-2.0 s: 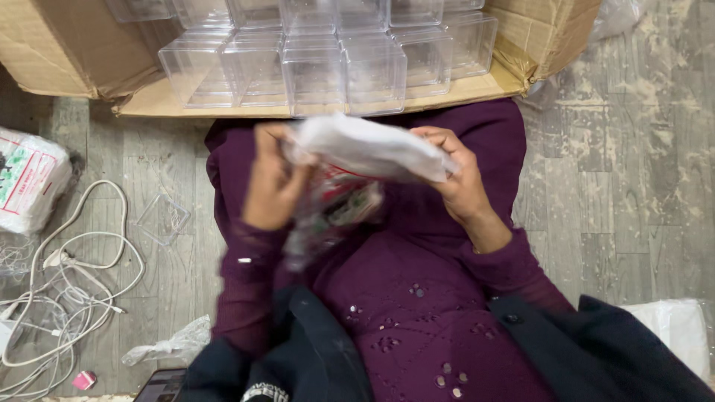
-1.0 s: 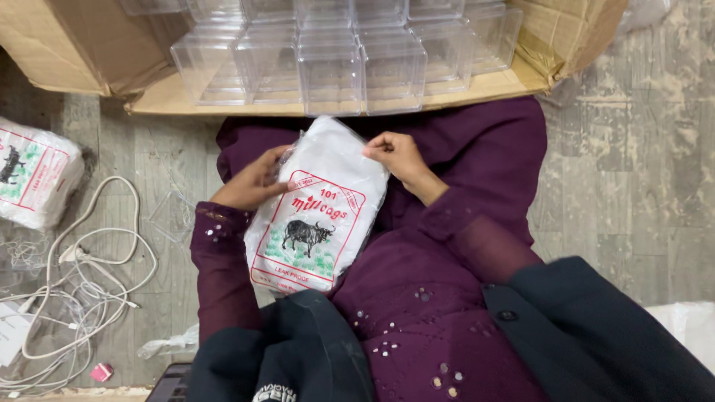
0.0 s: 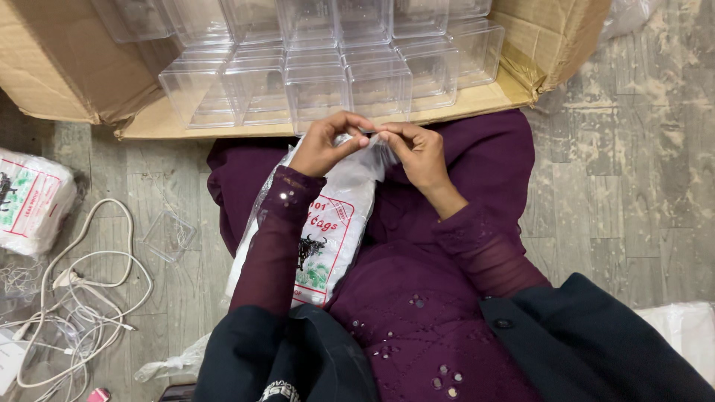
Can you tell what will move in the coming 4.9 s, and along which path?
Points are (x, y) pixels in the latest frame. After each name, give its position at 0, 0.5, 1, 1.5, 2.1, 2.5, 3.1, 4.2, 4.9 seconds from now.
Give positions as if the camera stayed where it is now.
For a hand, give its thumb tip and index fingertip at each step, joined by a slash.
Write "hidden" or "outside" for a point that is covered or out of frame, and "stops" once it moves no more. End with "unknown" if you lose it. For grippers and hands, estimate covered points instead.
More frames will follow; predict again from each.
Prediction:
thin clear plastic bag: (366, 156) (389, 144) (390, 128) (413, 165) (551, 132) hidden hidden hidden hidden
clear plastic box: (380, 87) (380, 87) (381, 94) (414, 154) (555, 132) hidden hidden hidden hidden
thin clear plastic bag: hidden hidden hidden hidden hidden hidden (339, 158) (340, 164) (351, 135)
clear plastic box: (317, 94) (317, 94) (317, 94) (317, 94) (317, 94) (317, 94) (317, 94) (317, 94) (348, 123)
left hand: (365, 141)/(366, 129) (345, 122)/(342, 132) (354, 102)/(354, 86) (382, 113)/(379, 114) (296, 134)/(290, 131) (332, 152)/(329, 146) (310, 145)/(303, 146) (304, 133)/(316, 145) (311, 116)/(317, 106)
right hand: (387, 132)/(382, 126) (448, 118)/(440, 125) (430, 93)/(419, 78) (437, 116)/(427, 118) (599, 138)/(592, 141) (589, 76)/(592, 64) (361, 148)/(362, 126) (362, 139)/(367, 158) (385, 103)/(378, 89)

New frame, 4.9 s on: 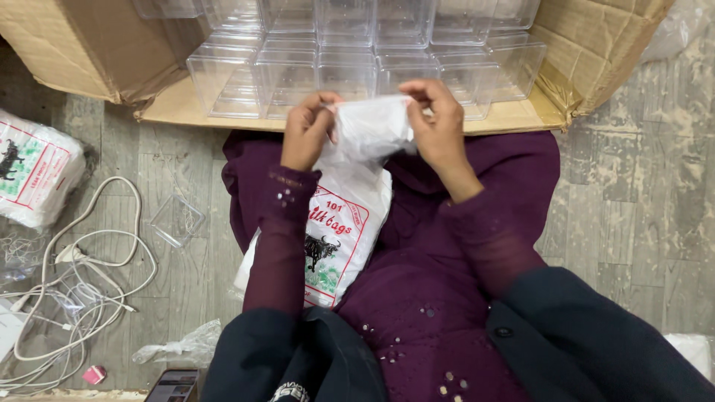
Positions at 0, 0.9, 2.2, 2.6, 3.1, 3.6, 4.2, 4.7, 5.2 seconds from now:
thin clear plastic bag: (371, 134) (601, 122) hidden hidden hidden hidden hidden hidden hidden
clear plastic box: (372, 123) (607, 121) hidden hidden hidden hidden hidden hidden hidden
thin clear plastic bag: hidden (373, 168) (375, 165) (382, 162) (380, 164) (378, 151) (410, 134) (416, 167) (595, 122)
clear plastic box: (404, 80) (404, 80) (404, 80) (404, 80) (404, 80) (404, 80) (409, 105) (413, 154) (599, 120)
left hand: (331, 109)/(339, 100) (362, 116)/(365, 97) (361, 117)/(362, 106) (346, 108)/(350, 99) (366, 133)/(362, 121) (344, 135)/(352, 149) (379, 96)/(382, 77) (379, 112)/(380, 109) (336, 165)/(333, 152)
right hand: (410, 104)/(404, 90) (653, 148)/(647, 138) (384, 136)/(379, 125) (358, 192)/(358, 186) (390, 129)/(376, 130) (394, 117)/(386, 132) (451, 113)/(443, 86) (437, 119)/(427, 114) (639, 145)/(621, 132)

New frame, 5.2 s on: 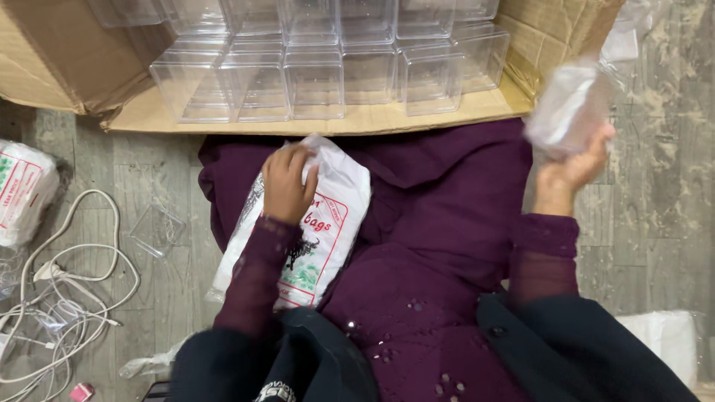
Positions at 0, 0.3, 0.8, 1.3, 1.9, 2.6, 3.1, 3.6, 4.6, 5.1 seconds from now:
thin clear plastic bag: (570, 108) (554, 110) hidden hidden hidden hidden hidden hidden hidden hidden
clear plastic box: (572, 106) (554, 105) hidden hidden hidden hidden hidden hidden hidden hidden
thin clear plastic bag: hidden hidden (330, 168) (339, 157) (344, 122) (351, 135) (345, 179) (593, 134) hidden hidden
clear plastic box: (315, 86) (315, 86) (315, 86) (315, 86) (315, 86) (349, 116) (356, 190) (602, 135) hidden hidden
left hand: (317, 166)/(312, 152) (301, 192)/(297, 169) (315, 156)/(312, 143) (321, 147)/(320, 141) (307, 118)/(298, 124) (312, 109)/(319, 108) (335, 97)/(329, 103) (249, 171)/(224, 165) (353, 364)/(385, 328) unknown
right hand: (613, 129)/(596, 117) (580, 121)/(578, 116) (348, 170)/(348, 156) (354, 140)/(348, 134) (377, 78)/(369, 74) (384, 103)/(376, 102) (373, 127)/(343, 136) (622, 153)/(618, 147) (484, 99)/(492, 87) (328, 184)/(323, 177)

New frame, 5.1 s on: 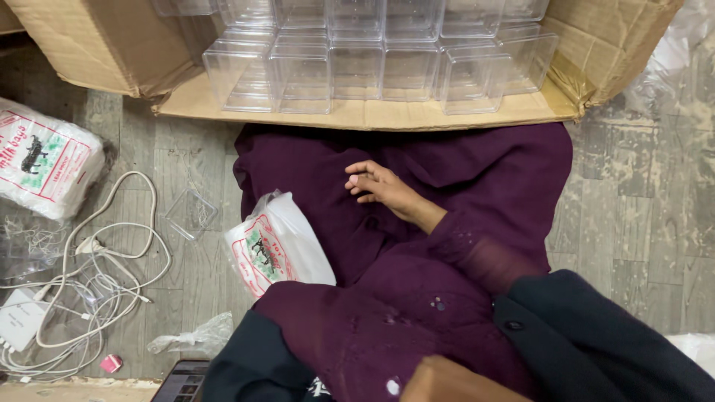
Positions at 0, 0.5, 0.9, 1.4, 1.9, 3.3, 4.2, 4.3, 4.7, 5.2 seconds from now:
white printed pack of milk bags: (277, 248) (277, 248) (277, 248) (261, 266) (292, 167) (354, 202) (363, 190) (364, 190) (365, 198) (368, 193)
right hand: (355, 180)/(349, 173) (349, 184)/(341, 178) (349, 183)/(342, 178) (351, 195)/(343, 188) (382, 190)/(362, 150) (330, 149)/(323, 125) (417, 177)/(416, 170) (407, 176)/(408, 171) (316, 148)/(304, 134) (330, 113)/(324, 115)

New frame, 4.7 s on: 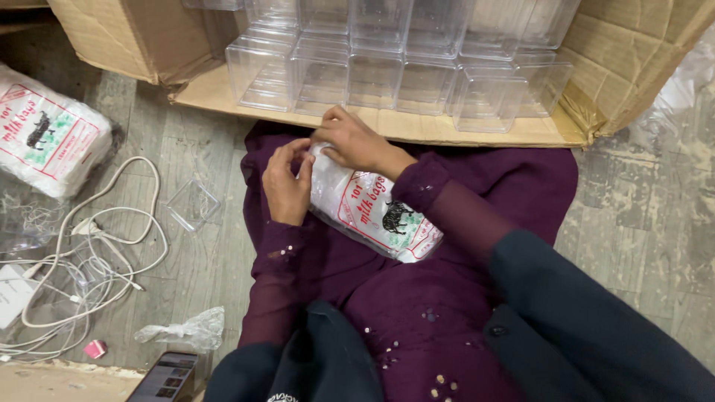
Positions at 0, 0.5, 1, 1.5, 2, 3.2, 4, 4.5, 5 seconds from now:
thin clear plastic bag: (321, 159) (329, 153) (330, 151) (329, 113) (385, 142) (590, 171) hidden hidden hidden
clear plastic box: (320, 82) (320, 82) (320, 82) (325, 85) (389, 132) (593, 169) hidden hidden hidden
clear plastic box: (260, 74) (260, 74) (260, 74) (260, 74) (260, 74) (341, 85) (351, 83) stops
left hand: (308, 158)/(303, 142) (316, 130)/(312, 112) (300, 119)/(298, 131) (292, 74)/(298, 58) (354, 115)/(363, 113) (331, 94)/(304, 51) (301, 113)/(292, 96) (309, 156)/(301, 141) (325, 133)/(320, 122)
right hand: (325, 150)/(314, 135) (342, 117)/(336, 118) (380, 105)/(373, 120) (362, 86)/(348, 56) (421, 111)/(416, 110) (638, 178)/(622, 177) (411, 127)/(406, 116) (378, 139)/(371, 131) (344, 134)/(345, 128)

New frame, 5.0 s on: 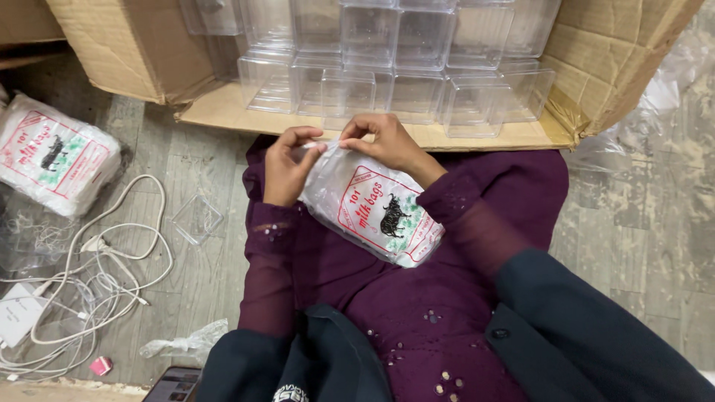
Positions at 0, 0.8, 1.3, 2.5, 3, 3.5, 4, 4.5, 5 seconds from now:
thin clear plastic bag: (326, 159) (339, 154) (346, 147) (371, 139) (382, 168) (484, 151) (581, 192) (645, 110) hidden
clear plastic box: (347, 96) (347, 96) (347, 96) (372, 121) (382, 159) (485, 144) (583, 198) (645, 113) hidden
clear plastic box: (267, 83) (267, 83) (267, 83) (267, 83) (267, 83) (267, 83) (255, 86) (316, 103) (421, 111)
left hand: (324, 146)/(318, 136) (333, 130)/(333, 120) (331, 131)/(336, 142) (343, 109)/(348, 108) (348, 133)/(347, 137) (330, 103)/(320, 99) (253, 104)/(221, 62) (306, 129)/(281, 92) (386, 136)/(390, 101)
right hand: (342, 147)/(343, 141) (350, 133)/(353, 130) (366, 122)/(367, 120) (411, 110)/(406, 109) (406, 123)/(400, 126) (521, 134)/(493, 136) (608, 220)/(596, 221) (635, 112)/(615, 100) (476, 123)/(472, 111)

